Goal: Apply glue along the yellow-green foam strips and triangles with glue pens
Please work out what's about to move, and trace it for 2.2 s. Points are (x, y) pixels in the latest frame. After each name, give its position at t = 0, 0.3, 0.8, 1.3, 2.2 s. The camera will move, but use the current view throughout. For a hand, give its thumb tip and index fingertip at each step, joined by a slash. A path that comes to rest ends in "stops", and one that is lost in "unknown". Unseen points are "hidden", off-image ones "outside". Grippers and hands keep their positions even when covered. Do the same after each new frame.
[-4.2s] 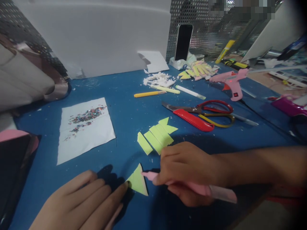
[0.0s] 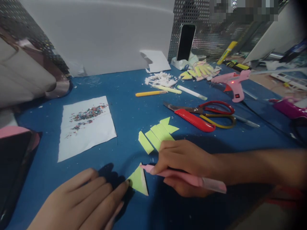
pink glue pen: (185, 178) (185, 178) (192, 193) (191, 189) (189, 190)
yellow-green foam triangle: (139, 181) (139, 181) (138, 180) (139, 181) (139, 187)
left hand: (113, 201)/(127, 188) (113, 199)/(128, 186) (112, 203)/(127, 187) (112, 203)/(126, 189) (119, 207)/(127, 192)
right hand: (164, 180)/(157, 178) (165, 179)/(158, 179) (168, 198)/(162, 201) (174, 213)/(155, 193) (148, 187)/(176, 187)

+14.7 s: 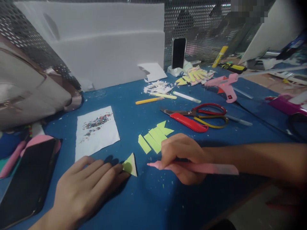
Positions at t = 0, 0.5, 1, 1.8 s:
pink glue pen: (193, 167) (205, 162) (203, 158) (191, 130)
yellow-green foam strip: (144, 144) (144, 144) (138, 146) (149, 161)
left hand: (122, 172)/(120, 170) (145, 151)/(136, 120) (139, 154)/(130, 117) (153, 167)/(141, 133)
right hand: (168, 167)/(163, 171) (179, 161)/(177, 157) (176, 155)/(176, 154) (169, 125)/(170, 122)

